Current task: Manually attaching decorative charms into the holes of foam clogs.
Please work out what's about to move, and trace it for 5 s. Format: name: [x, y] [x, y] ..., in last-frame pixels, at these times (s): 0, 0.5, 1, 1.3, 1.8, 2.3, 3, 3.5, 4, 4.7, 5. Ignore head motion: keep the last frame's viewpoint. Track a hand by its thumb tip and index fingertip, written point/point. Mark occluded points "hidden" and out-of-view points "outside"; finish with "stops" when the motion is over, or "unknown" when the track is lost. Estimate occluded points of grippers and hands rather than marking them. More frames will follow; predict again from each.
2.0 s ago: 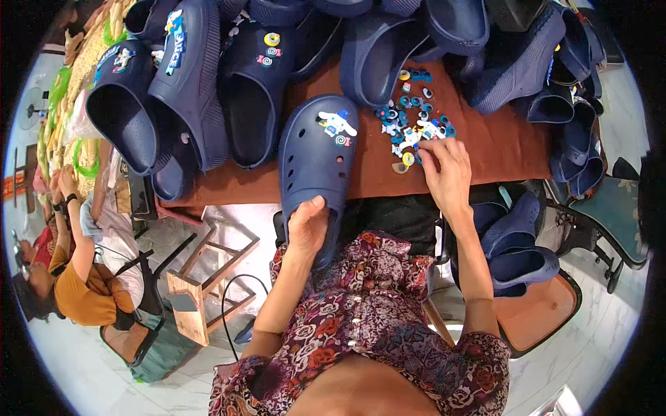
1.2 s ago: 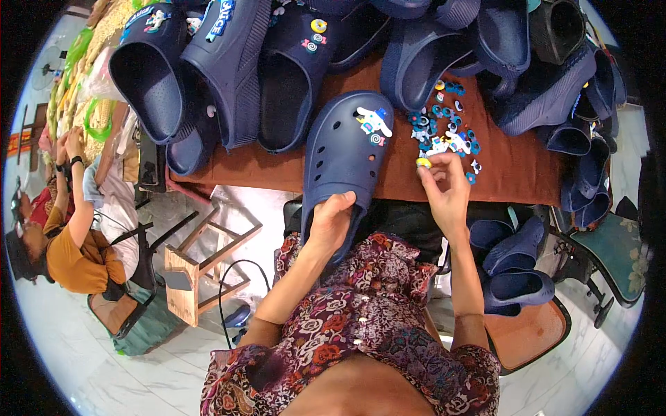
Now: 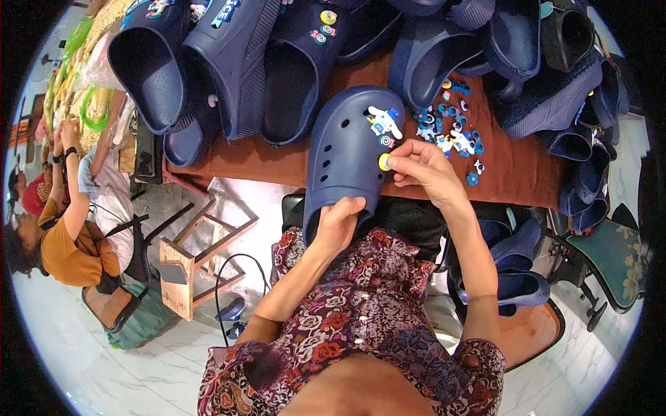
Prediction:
round yellow charm: [385, 162] [383, 158] [377, 155] [374, 153] [372, 152] [378, 155] stops
small pink and teal candy charm: hidden hidden hidden hidden hidden [445, 162] [423, 172] [381, 171] stops
left hand: [357, 201]/[357, 177] [356, 198]/[358, 173] [345, 190]/[353, 170] [340, 184]/[345, 164] [337, 184]/[342, 169] [346, 184]/[349, 170] [346, 184]/[352, 165] [345, 186]/[352, 179] [352, 186]/[356, 171] stops
right hand: [391, 159]/[391, 162] [386, 156]/[387, 153] [412, 159]/[412, 152] [477, 177]/[476, 169] [461, 183]/[465, 172] [442, 170]/[449, 160] [429, 172]/[425, 166] [389, 171]/[384, 162] [388, 168]/[386, 161] [385, 177]/[379, 163] [386, 177]/[383, 163]

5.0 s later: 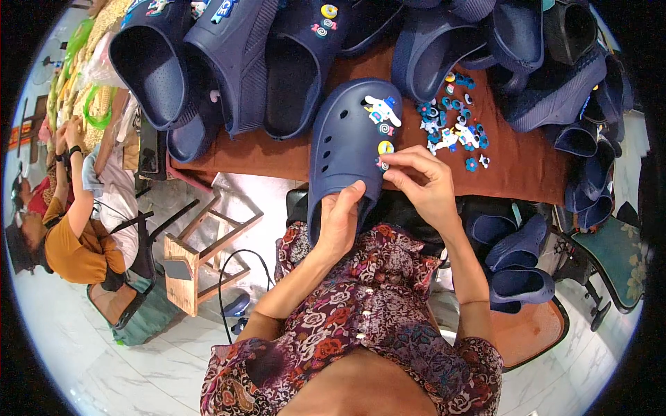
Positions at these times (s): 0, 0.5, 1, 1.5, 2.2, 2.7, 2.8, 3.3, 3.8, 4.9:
round yellow charm: [386, 148] [386, 148] [379, 148] [384, 156] [395, 177] [397, 178] [397, 178] [404, 185] [405, 186] [406, 191]
small pink and teal candy charm: [383, 163] [381, 163] [374, 162] [377, 170] [384, 189] [386, 190] [386, 190] [393, 196] [394, 196] [395, 201]
tan half-circle charm: [433, 165] [433, 165] [433, 165] [430, 164] [441, 131] [425, 116] [426, 116] [399, 134] [399, 135] [401, 141]
left hand: [357, 181]/[362, 166] [356, 180]/[364, 166] [320, 171]/[342, 150] [320, 169]/[337, 149] [334, 180]/[344, 154] [339, 177]/[353, 150] [341, 177]/[355, 151] [353, 175]/[368, 151] [353, 175]/[368, 152] [368, 198]/[376, 160]
right hand: [389, 170]/[387, 156] [389, 166]/[390, 161] [396, 173]/[398, 162] [434, 173]/[443, 159] [444, 143]/[447, 134] [431, 134]/[431, 119] [433, 132]/[434, 117] [415, 143]/[411, 130] [410, 142]/[410, 129] [403, 144]/[408, 104]

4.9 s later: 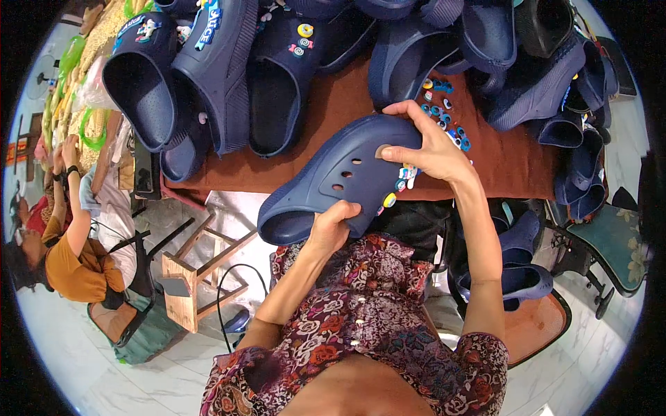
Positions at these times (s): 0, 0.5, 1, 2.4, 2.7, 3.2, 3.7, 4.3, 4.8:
navy foam clog with charms: [341, 179] [338, 180] [340, 180] [339, 182] [341, 183] [337, 188] [334, 190] stops
round yellow charm: [390, 200] [379, 206] [361, 204] [375, 211] [380, 213] [388, 215] stops
small pink and teal candy charm: [380, 210] [368, 216] [350, 215] [363, 219] [369, 221] hidden hidden hidden hidden
tan half-circle charm: [382, 152] [372, 157] [350, 155] [373, 164] [386, 167] hidden hidden hidden hidden
white puppy charm with blue hat: hidden hidden hidden [447, 139] [450, 139] [381, 178] stops
left hand: [353, 209]/[360, 172] [339, 210]/[344, 175] [313, 207]/[319, 170] [324, 191]/[332, 178] [337, 192]/[347, 174] [361, 201]/[360, 176] [365, 197]/[363, 176] [371, 202]/[367, 177] [373, 203]/[367, 178]
right hand: [383, 155]/[387, 115] [375, 161]/[379, 121] [424, 140]/[425, 130] [450, 145]/[457, 131] [450, 145]/[456, 137] [391, 181]/[393, 168] [388, 179]/[390, 168] [391, 181]/[396, 170] [386, 175]/[394, 160]

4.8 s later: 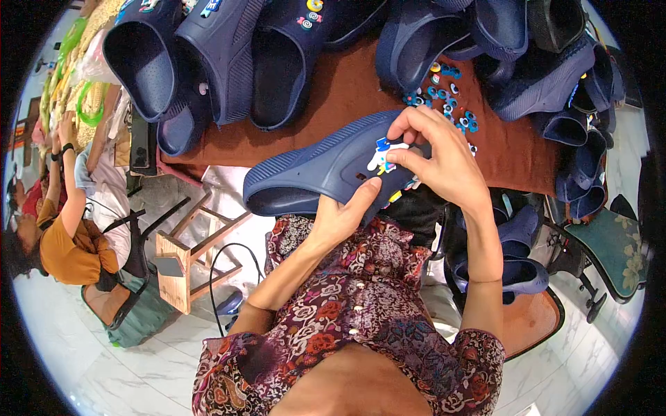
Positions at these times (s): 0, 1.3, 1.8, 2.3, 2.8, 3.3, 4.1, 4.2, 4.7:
navy foam clog with charms: [335, 168] [353, 159] [356, 158] [352, 154] [351, 154] [349, 153] [353, 153] stops
round yellow charm: [395, 196] [376, 177] [377, 173] [380, 174] [397, 179] [396, 179] [394, 180] [392, 180] [392, 168]
small pink and teal candy charm: hidden [364, 187] [364, 183] [369, 184] [388, 189] [386, 189] [383, 190] [380, 189] [380, 178]
tan half-circle charm: hidden [365, 125] [366, 122] [368, 122] [399, 133] [420, 142] [400, 137] [396, 133] [384, 116]
white puppy charm with blue hat: [383, 157] [336, 134] [336, 131] [338, 131] [368, 140] [392, 143] [368, 142] [363, 138] [354, 125]
small white and blue charm: [473, 150] [473, 150] [473, 150] [469, 149] [412, 166] [366, 171] [341, 160] [337, 156] [334, 144]
left hand: [377, 182]/[372, 156] [327, 171]/[332, 148] [318, 179]/[328, 145] [319, 179]/[329, 148] [354, 179]/[353, 152] [369, 185]/[369, 171] [345, 158]/[347, 149] [336, 152]/[343, 148] [334, 144]/[344, 139]
right hand: [393, 154]/[403, 138] [466, 157]/[466, 148] [479, 166]/[482, 159] [470, 153]/[472, 145] [419, 168]/[419, 159] [380, 171]/[377, 163] [410, 179]/[406, 170] [428, 176]/[426, 168] [431, 145]/[440, 125]

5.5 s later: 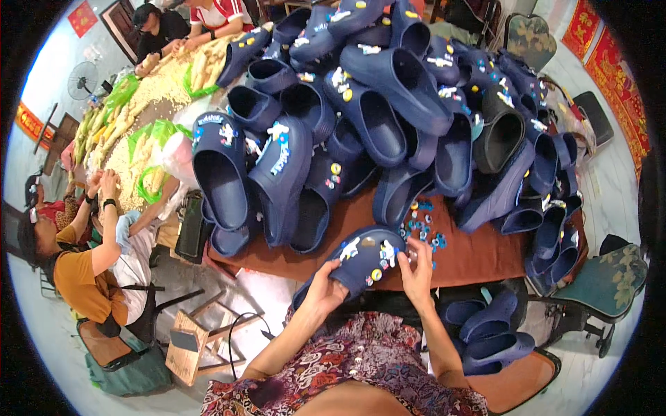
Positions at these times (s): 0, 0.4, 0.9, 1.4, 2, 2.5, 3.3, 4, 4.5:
navy foam clog with charms: [354, 265] [365, 243] [363, 206] [328, 127] [318, 96] [329, 118] stops
round yellow charm: [377, 275] [384, 254] [393, 205] [351, 72] hidden hidden hidden hidden hidden
small pink and teal candy charm: [369, 281] [376, 265] [387, 221] hidden hidden hidden hidden hidden hidden
tan half-circle charm: [368, 241] [364, 217] [357, 169] [306, 70] hidden hidden hidden hidden hidden
white puppy charm with blue hat: [350, 250] [345, 231] [341, 192] [303, 93] [296, 74] hidden hidden hidden hidden
navy foam clog: [497, 349] [497, 349] [497, 349] [497, 349] [497, 349] [497, 349] [497, 349] [495, 349] [449, 293]
left hand: [337, 261]/[348, 258] [332, 249]/[349, 245] [323, 223]/[350, 216] [329, 249]/[336, 233] [336, 246]/[339, 234] [345, 253]/[349, 243] [343, 263]/[350, 257] stops
right hand: [401, 256]/[408, 241] [362, 300]/[374, 277] [360, 285]/[373, 260] [365, 177]/[366, 169] [357, 115]/[347, 127] [363, 151]/[366, 145] [495, 321]/[509, 317] [502, 354]/[516, 357] [457, 317]/[477, 291]

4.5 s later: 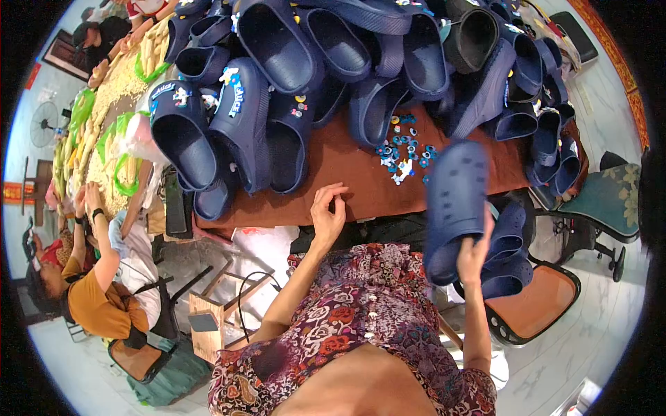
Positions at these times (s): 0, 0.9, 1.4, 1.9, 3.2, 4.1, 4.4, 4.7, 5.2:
navy foam clog: [456, 211] [342, 185] [339, 182] [338, 181] [338, 181] [335, 190] [339, 205] stops
white puppy charm with blue hat: [403, 171] [403, 171] [403, 171] [403, 171] [403, 171] [403, 168] [397, 167] [373, 171] [370, 171]
left hand: [337, 197]/[342, 189] [339, 203]/[326, 181] [330, 202]/[322, 185] [331, 208]/[326, 192] [348, 217]/[350, 201] [339, 182]/[343, 176] [349, 208]/[351, 203] [353, 210]/[355, 207] [353, 216]/[356, 210]
right hand: [470, 238]/[486, 206] [365, 192]/[366, 159] [379, 162]/[384, 144] [376, 147]/[378, 140] [416, 169]/[419, 167] [404, 175]/[412, 166] [400, 174]/[406, 165] [380, 174]/[380, 165] [375, 172]/[378, 164]

